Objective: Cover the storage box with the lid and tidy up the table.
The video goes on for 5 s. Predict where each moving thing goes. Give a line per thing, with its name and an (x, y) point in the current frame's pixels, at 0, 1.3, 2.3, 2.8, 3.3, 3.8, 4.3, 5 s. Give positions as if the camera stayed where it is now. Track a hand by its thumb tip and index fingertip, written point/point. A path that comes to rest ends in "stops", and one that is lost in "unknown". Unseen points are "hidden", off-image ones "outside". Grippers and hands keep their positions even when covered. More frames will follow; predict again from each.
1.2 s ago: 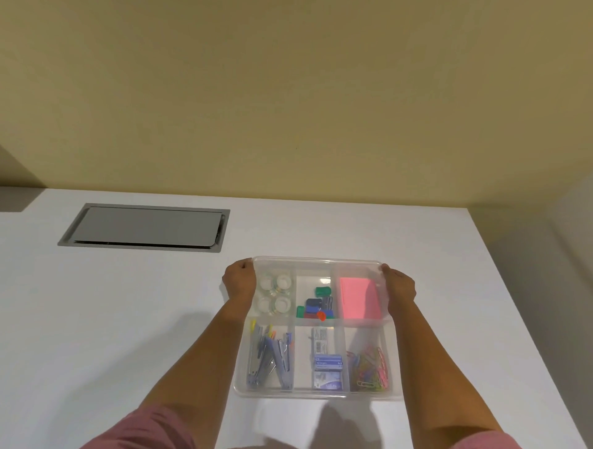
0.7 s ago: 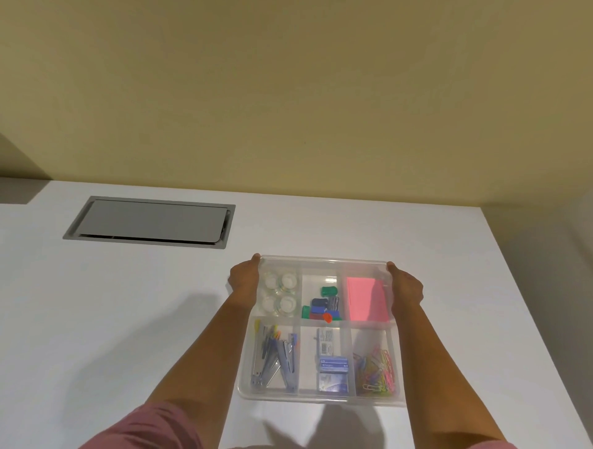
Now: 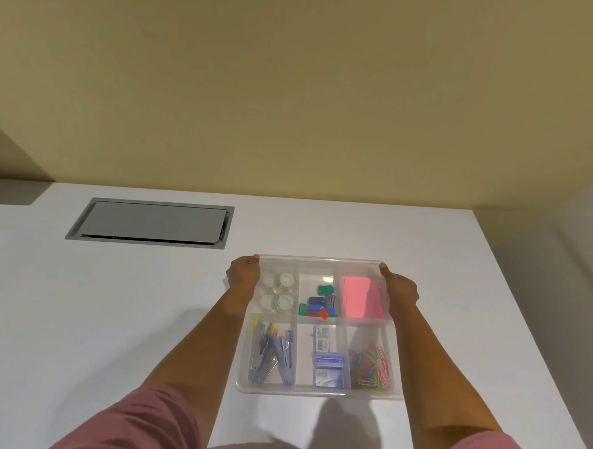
left hand: (253, 256)/(254, 264) (266, 353)/(256, 325) (274, 328)/(264, 301) (283, 277)/(269, 253) (282, 275)/(272, 253) (258, 252)/(262, 266) (256, 252)/(261, 262) (280, 314)/(267, 286)
right hand: (383, 264)/(384, 288) (378, 348)/(389, 322) (370, 323)/(382, 301) (362, 284)/(379, 262) (366, 277)/(377, 262) (381, 259)/(377, 274) (384, 259)/(379, 268) (360, 308)/(385, 282)

